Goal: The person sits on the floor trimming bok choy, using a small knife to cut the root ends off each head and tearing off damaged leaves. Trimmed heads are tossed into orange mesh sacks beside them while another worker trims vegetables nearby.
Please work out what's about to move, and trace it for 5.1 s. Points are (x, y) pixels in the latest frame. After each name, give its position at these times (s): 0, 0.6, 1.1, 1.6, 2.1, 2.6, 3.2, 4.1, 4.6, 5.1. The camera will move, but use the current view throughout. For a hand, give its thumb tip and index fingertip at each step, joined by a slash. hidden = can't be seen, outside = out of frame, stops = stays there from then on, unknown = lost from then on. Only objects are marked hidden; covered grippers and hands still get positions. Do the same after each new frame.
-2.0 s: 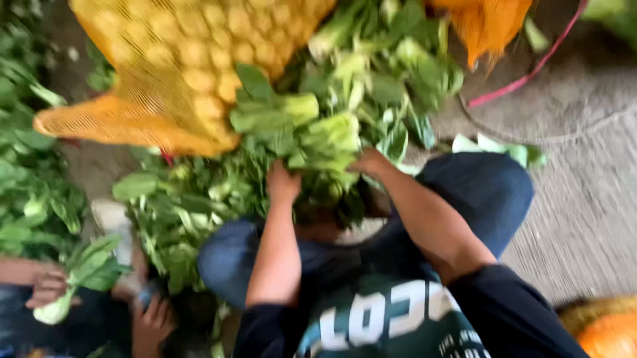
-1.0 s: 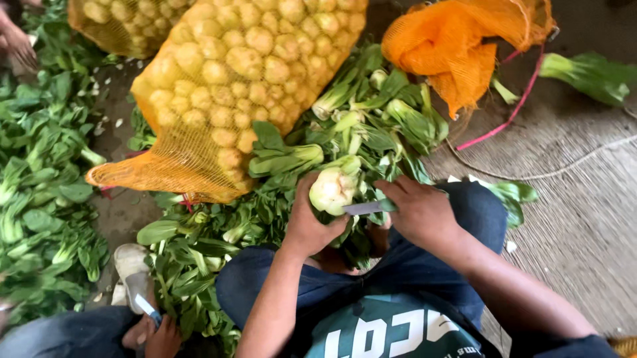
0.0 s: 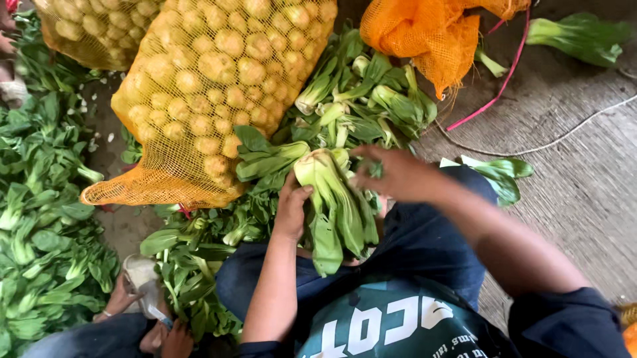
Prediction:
small knife with green handle: (366, 169) (361, 195) (383, 200) (392, 178) (397, 170) (457, 148) (368, 193) (367, 176) (364, 162) (339, 229)
large bok choy head: (328, 194) (339, 183) (358, 197) (357, 192) (361, 182) (412, 171) (349, 184) (337, 215) (321, 226) (326, 233)
left hand: (311, 188)/(311, 157) (352, 200)/(325, 167) (370, 215)/(346, 181) (361, 192)/(349, 159) (361, 182)/(359, 151) (391, 115)/(372, 79) (355, 203)/(338, 167) (327, 220)/(325, 189) (310, 228)/(315, 200) (312, 240)/(323, 211)
right hand: (357, 184)/(355, 153) (387, 200)/(373, 176) (400, 195)/(395, 181) (379, 195)/(381, 155) (379, 188)/(383, 153) (432, 173)/(419, 160) (394, 197)/(378, 168) (353, 218)/(335, 179) (374, 176)/(353, 138) (364, 230)/(337, 206)

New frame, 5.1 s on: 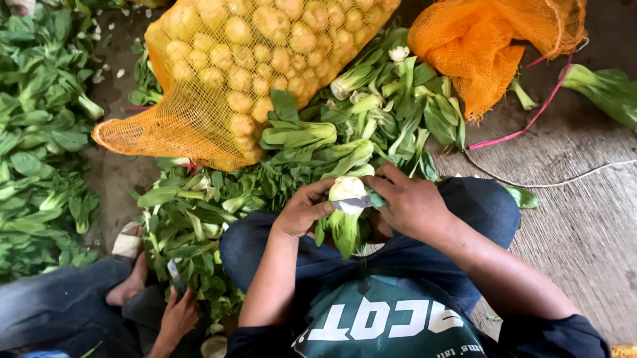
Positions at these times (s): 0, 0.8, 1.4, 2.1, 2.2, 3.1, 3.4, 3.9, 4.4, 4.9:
small knife with green handle: (362, 202) (395, 126) (392, 130) (389, 135) (397, 127) (363, 179) (374, 162) (376, 151) (372, 146) (384, 143)
large bok choy head: (346, 205) (326, 188) hidden hidden hidden hidden hidden hidden hidden hidden
bok choy head: (348, 155) (348, 155) (348, 154) (347, 153) (343, 148) (341, 179) (340, 179) (328, 167) (346, 176) (352, 186)
left hand: (333, 207)/(346, 184) (305, 176)/(325, 171) (198, 126)/(188, 121) (340, 151)/(336, 136) (338, 161)/(330, 140) (342, 194)/(333, 164) (339, 195)/(329, 169) (332, 181)/(313, 156) (348, 190)/(332, 156) (347, 195)/(332, 161)
right hand: (385, 208)/(366, 179) (388, 136)/(395, 120) (382, 128)/(392, 114) (386, 139)/(395, 131) (397, 136)/(405, 129) (373, 183)/(371, 169) (375, 172)/(378, 164) (366, 161)/(372, 133) (356, 172)/(364, 150) (372, 170)/(368, 155)

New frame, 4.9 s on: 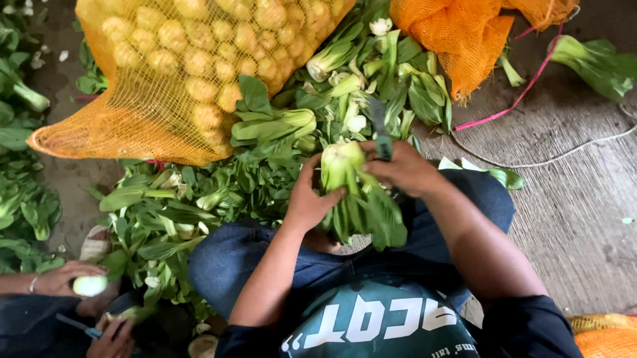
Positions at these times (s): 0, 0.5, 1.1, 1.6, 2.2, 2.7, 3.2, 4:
small knife with green handle: (381, 133) (359, 156) hidden hidden (358, 155) (346, 108) (340, 199) (360, 192)
bok choy head: (346, 181) (328, 193) (294, 180) hidden hidden hidden hidden hidden
bok choy head: hidden hidden hidden (319, 187) (319, 187) (342, 181) (327, 189) (326, 198)
left hand: (341, 193)/(323, 155) (310, 197)/(316, 158) (279, 168)/(276, 163) (44, 154)/(41, 145) (293, 193)/(292, 179) (344, 202)/(329, 170) (334, 209)/(319, 179) (337, 218)/(324, 187)
right hand: (368, 165)/(363, 146) (346, 193)/(336, 152) (364, 125)/(364, 90) (352, 164)/(354, 153) (364, 178)/(366, 167) (337, 142)/(337, 149) (361, 209)/(350, 183) (375, 194)/(368, 179)

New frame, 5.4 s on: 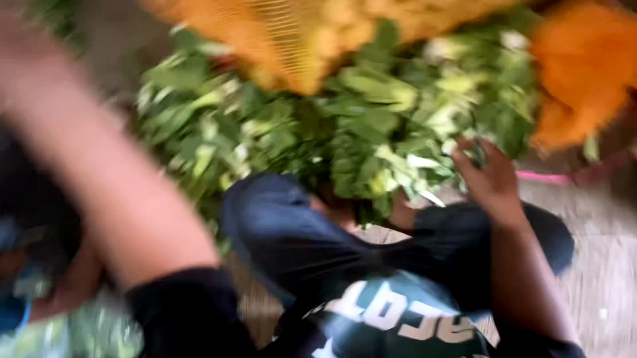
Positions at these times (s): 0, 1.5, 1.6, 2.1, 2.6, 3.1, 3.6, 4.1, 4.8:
small knife with green handle: hidden (455, 180) (439, 183) (408, 187) (442, 185) (453, 168) (446, 183) (446, 148) (495, 147)
small bok choy head: hidden (397, 155) (398, 163) (401, 177) (398, 175) (394, 184) (421, 187) (420, 174) hidden
left hand: (26, 22)/outside (406, 174)/(396, 138) (410, 182)/(396, 147) (414, 198)/(399, 165) (414, 198)/(396, 161) (403, 204)/(397, 167) (408, 191)/(404, 173) (422, 180)/(410, 159) (353, 91)/(355, 84)
right hand: (457, 154)/(469, 145) (454, 189)/(457, 169) (448, 195)/(453, 174) (425, 199)/(426, 177) (429, 190)/(433, 168) (451, 185)/(464, 161) (428, 196)/(438, 171) (438, 161)/(441, 158) (470, 150)/(474, 140)

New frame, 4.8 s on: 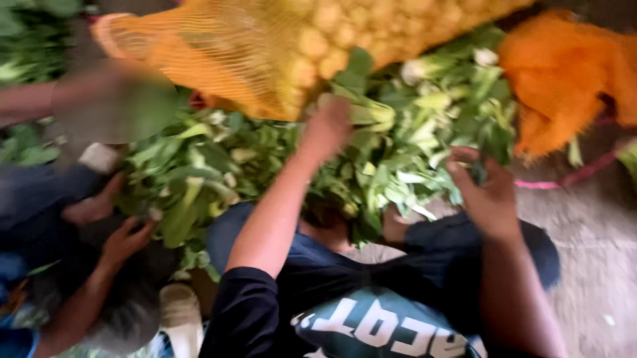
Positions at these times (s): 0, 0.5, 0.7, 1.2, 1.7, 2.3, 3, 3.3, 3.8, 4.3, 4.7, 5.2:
small knife with green handle: (480, 165) (474, 174) (460, 188) (396, 211) (399, 213) (399, 215) (434, 173) (448, 157) (464, 128) (500, 115) (491, 140) (401, 200)
leafy bok choy head: (364, 112) (375, 119) (389, 149) (388, 205) (385, 197) (394, 205) (401, 192) (391, 180) hidden hidden hidden hidden
bok choy head: hidden hidden hidden (356, 130) (356, 130) (356, 130) (356, 130) (356, 130) (356, 130) (369, 134) (381, 138) (387, 195)
left hand: (334, 116)/(336, 109) (373, 132)/(384, 97) (388, 167)/(389, 122) (403, 233)/(379, 175) (396, 217)/(378, 176) (396, 220)/(383, 184) (406, 217)/(394, 173) (401, 201)/(386, 154) outside (363, 146)/(375, 135) (372, 149)/(383, 123) (391, 212)/(389, 172)
right hand: (455, 170)/(458, 160) (461, 172)/(464, 161) (452, 194)/(457, 174) (414, 227)/(413, 199) (417, 226)/(417, 196) (417, 226)/(419, 205) (408, 210)/(419, 173) (434, 164)/(440, 145) (447, 137)/(455, 116) (476, 130)/(473, 133) (479, 145)/(484, 141) (421, 212)/(422, 186)

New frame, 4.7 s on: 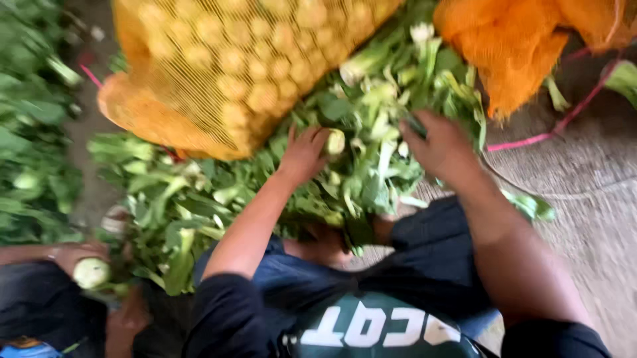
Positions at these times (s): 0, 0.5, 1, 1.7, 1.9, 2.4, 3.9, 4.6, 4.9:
small knife with green handle: (411, 121) (339, 203) (359, 185) (405, 165) (384, 137) (373, 152) (376, 156) (329, 206) (334, 206)
bok choy head: (332, 143) (326, 202) (322, 205) (388, 183) (379, 165) hidden hidden hidden hidden
bok choy head: hidden hidden hidden hidden hidden hidden (260, 171) (314, 198) (318, 202)
left hand: (327, 157)/(328, 130) (329, 217)/(319, 181) (328, 221)/(319, 186) (349, 139)/(338, 131) (353, 163)/(366, 148) (12, 201)/outside (271, 179)/(239, 152) (324, 213)/(298, 182) (327, 217)/(304, 185)
right hand: (400, 129)/(408, 123) (363, 208)/(353, 185) (369, 194)/(367, 179) (384, 192)/(384, 155) (372, 160)/(381, 151) (356, 168)/(359, 150) (366, 165)/(369, 143) (355, 206)/(338, 181) (360, 206)/(346, 180)

